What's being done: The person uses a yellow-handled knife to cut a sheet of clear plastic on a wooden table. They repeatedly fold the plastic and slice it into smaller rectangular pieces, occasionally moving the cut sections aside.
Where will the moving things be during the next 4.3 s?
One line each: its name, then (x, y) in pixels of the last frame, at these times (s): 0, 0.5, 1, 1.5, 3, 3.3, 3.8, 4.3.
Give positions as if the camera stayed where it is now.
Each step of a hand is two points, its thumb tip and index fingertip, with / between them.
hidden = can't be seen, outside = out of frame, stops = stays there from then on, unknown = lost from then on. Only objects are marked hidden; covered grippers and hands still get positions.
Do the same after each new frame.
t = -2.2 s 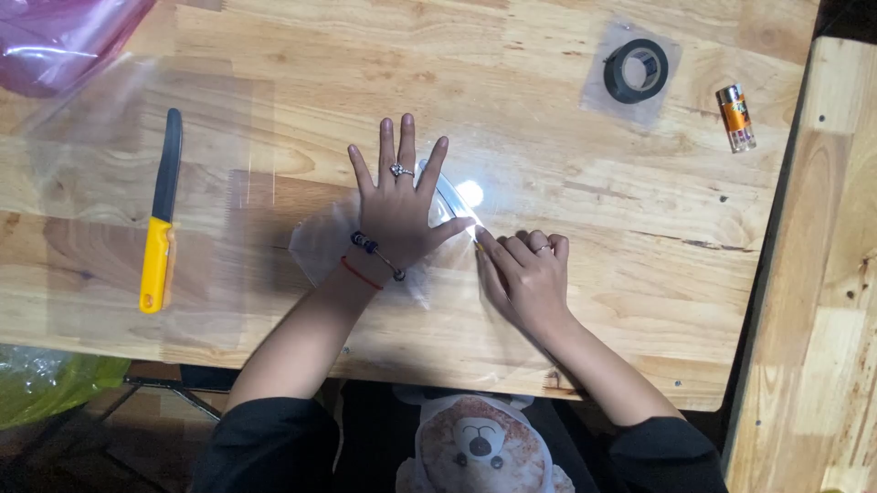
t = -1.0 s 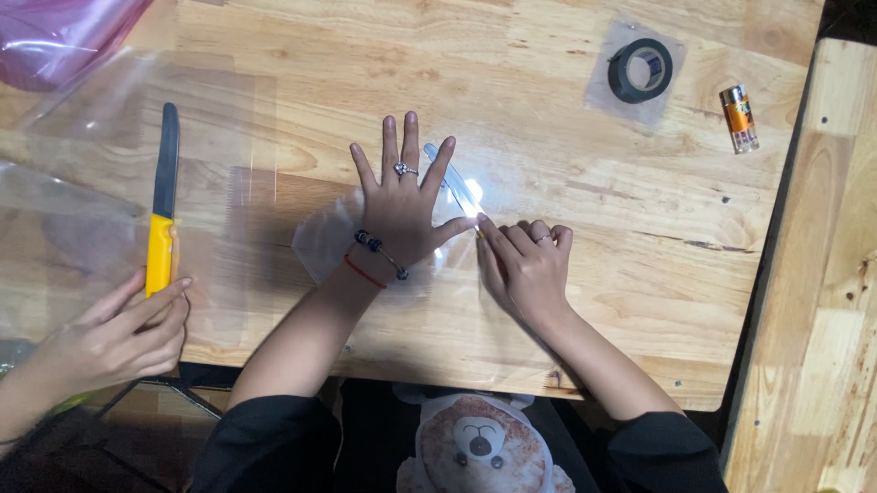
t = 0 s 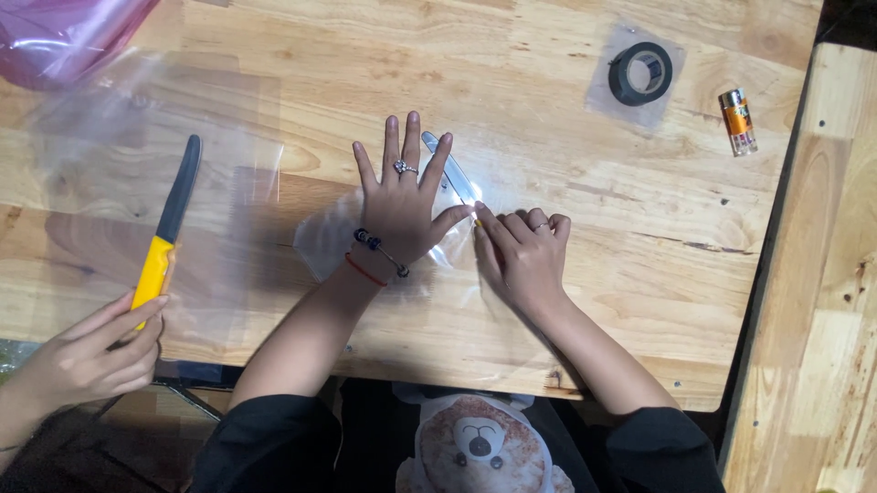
yellow-handled knife: (471, 207) (479, 194) (528, 167) (543, 178) (683, 298) stops
orange lighter: (737, 122) (737, 122) (737, 122) (737, 122) (769, 96) (528, 85) (329, 200) outside
clear plastic sheet: (429, 264) (432, 265) (429, 242) (413, 242) (375, 115) (378, 96) (404, 101) (395, 57)
left hand: (478, 206)/(451, 133) (475, 212)/(454, 138) (436, 190)/(396, 141) (410, 185)/(387, 176) outside outside (354, 4)/outside outside
right hand: (480, 226)/(476, 210) (483, 217)/(481, 200) (536, 193)/(537, 166) (538, 204)/(552, 164) (758, 87)/(751, 91) (530, 69)/(505, 73) (337, 208)/(317, 176) (501, 1)/(508, 6)

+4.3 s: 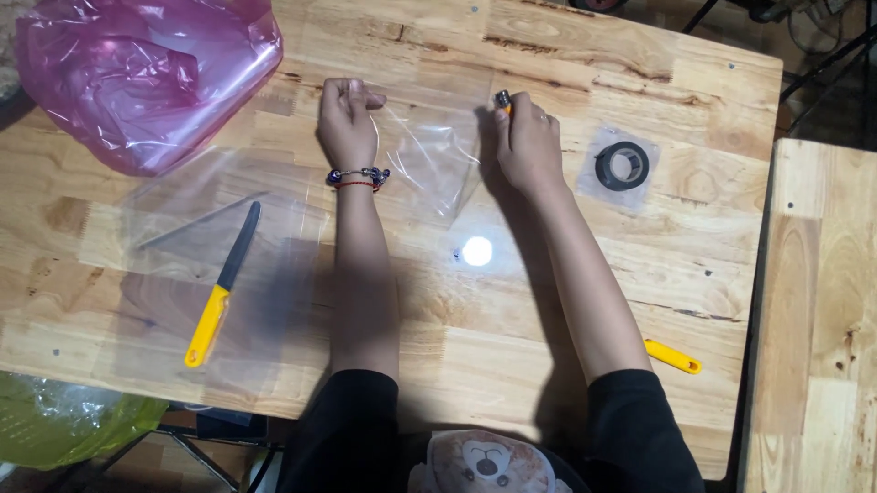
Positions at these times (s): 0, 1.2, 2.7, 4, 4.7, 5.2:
orange lighter: (506, 108) (463, 114) (447, 120) stops
clear plastic sheet: (418, 151) (331, 167) (489, 253) (499, 321) (501, 235) (522, 315)
clear plastic piece: hidden (439, 157) (424, 141) stops
left hand: (353, 80)/(361, 94) (289, 85)/(309, 99) (481, 181)/(464, 183) (428, 305)/(423, 308) (400, 271)/(398, 268) (445, 366)/(450, 334)
right hand: (502, 111)/(508, 113) (465, 101)/(457, 109) (544, 280)/(544, 275) (609, 282)/(609, 278) (606, 270)/(595, 263) (594, 315)/(587, 307)

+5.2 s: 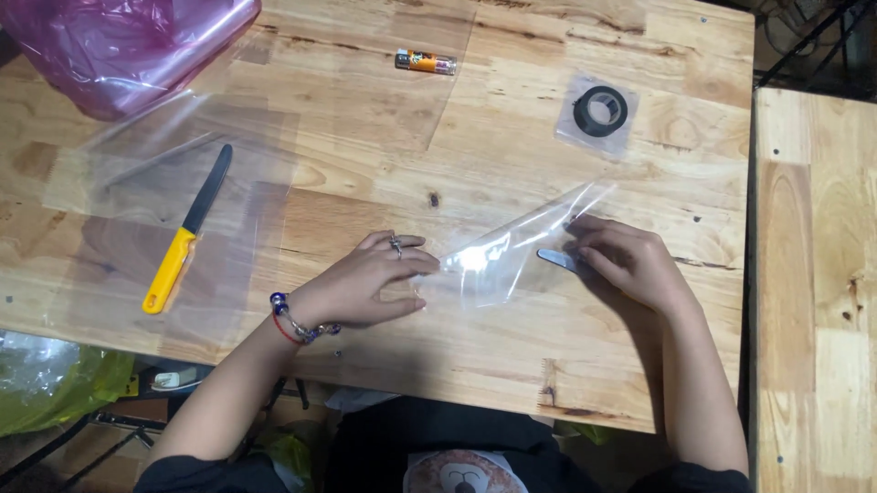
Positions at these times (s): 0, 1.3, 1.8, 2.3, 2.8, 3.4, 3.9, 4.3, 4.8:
clear plastic sheet: (504, 253) (465, 242) (461, 238) (459, 247) (455, 244) (454, 243) (458, 246) (459, 245) (466, 245)
left hand: (421, 304)/(429, 278) (439, 273)/(435, 203) (410, 236)/(425, 206) (410, 219)/(412, 206) (393, 211)/(400, 204) (393, 215)/(397, 206) (450, 296)/(461, 214) (447, 300)/(452, 222) (459, 291)/(455, 221)
right hand: (581, 253)/(573, 246) (443, 291)/(436, 289) (424, 291)/(402, 280) (461, 261)/(457, 247) (455, 267)/(444, 248) (453, 265)/(443, 248) (456, 271)/(449, 253) (489, 255)/(492, 237) (505, 252)/(506, 219)

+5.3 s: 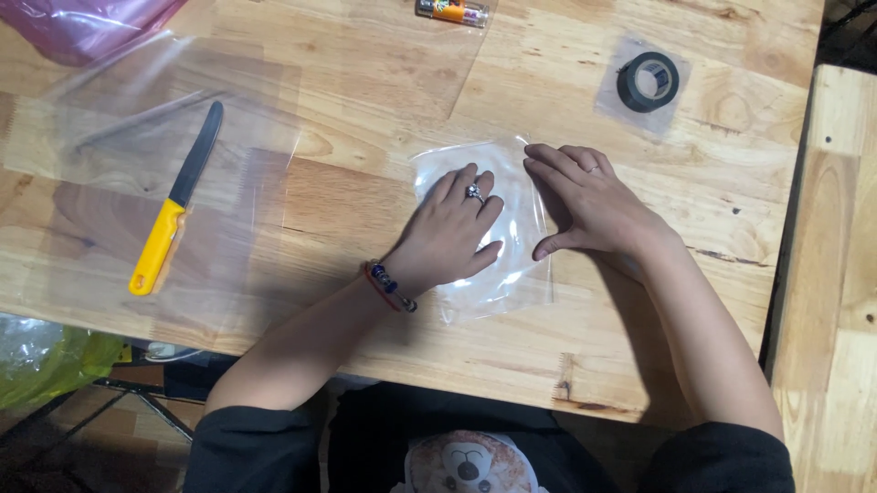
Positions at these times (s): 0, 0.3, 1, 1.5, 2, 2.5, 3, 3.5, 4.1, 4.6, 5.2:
yellow-handled knife: (634, 284) (634, 284) (634, 284) (634, 284) (651, 366) (599, 410) (574, 360) (568, 319) (574, 326) (575, 335) (553, 303)
left hand: (502, 244)/(492, 206) (511, 264)/(531, 226) (522, 288)/(539, 224) (516, 297)/(555, 221) stops
right hand: (532, 264)/(529, 166) (531, 270)/(524, 161) (547, 298)/(542, 182) (643, 311)/(688, 241) (642, 397)/(654, 360) (594, 440)/(589, 411) (565, 381)/(558, 356) (566, 359)/(559, 332) (581, 361)/(570, 333) (580, 372)/(572, 344) (547, 346)/(547, 315)

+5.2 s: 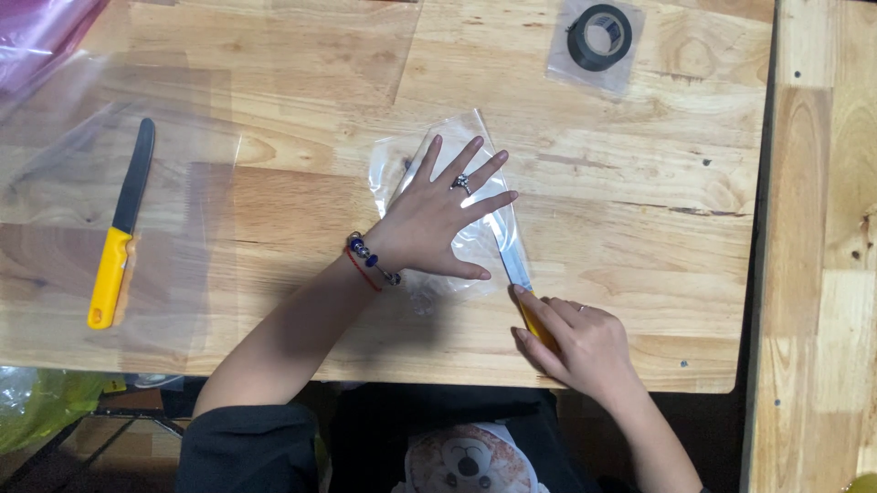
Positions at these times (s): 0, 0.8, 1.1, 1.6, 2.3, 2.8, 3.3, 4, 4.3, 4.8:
yellow-handled knife: (521, 283) (522, 288) (522, 288) (522, 289) (535, 291) (537, 295) (546, 307) (532, 291) (528, 272) (541, 283)
left hand: (487, 280)/(514, 197) (509, 233)/(508, 199) (519, 242)/(510, 195) (522, 253)/(508, 195) (528, 270)/(510, 191) stops
right hand: (521, 327)/(518, 296) (516, 262)/(516, 237) (518, 267)/(519, 242) (526, 308)/(533, 270) (538, 316)/(545, 300) (544, 324)/(549, 308) (550, 334)/(558, 322) (535, 319)/(539, 305) (530, 303)/(537, 291) (542, 310)/(549, 300)

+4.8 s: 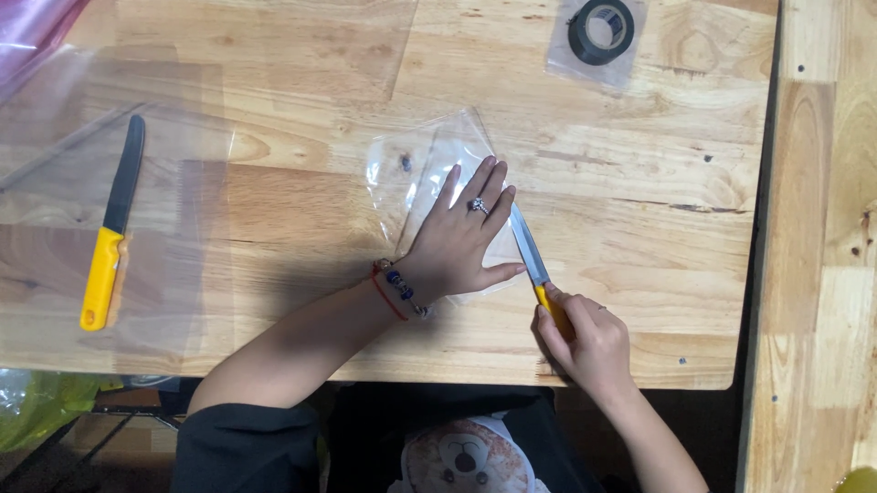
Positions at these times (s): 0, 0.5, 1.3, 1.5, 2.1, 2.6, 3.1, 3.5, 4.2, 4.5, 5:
yellow-handled knife: (541, 282) (525, 268) (534, 261) (548, 266) (531, 250) (528, 245) (533, 254) (524, 230) (517, 223) (515, 208) (508, 187)
left hand: (525, 270)/(510, 194) (524, 254)/(510, 191) (501, 233)/(506, 178) (500, 238)/(501, 171) (503, 242)/(499, 171) (506, 246)/(498, 156) stops
right hand: (542, 309)/(549, 299) (527, 295)/(532, 282) (532, 290)/(548, 271) (559, 300)/(566, 274) (541, 282)/(536, 253) (539, 277)/(533, 251) (543, 287)/(538, 263) (533, 265)/(528, 238) (525, 255)/(522, 228) (523, 240)/(520, 214) (516, 220)/(513, 195)

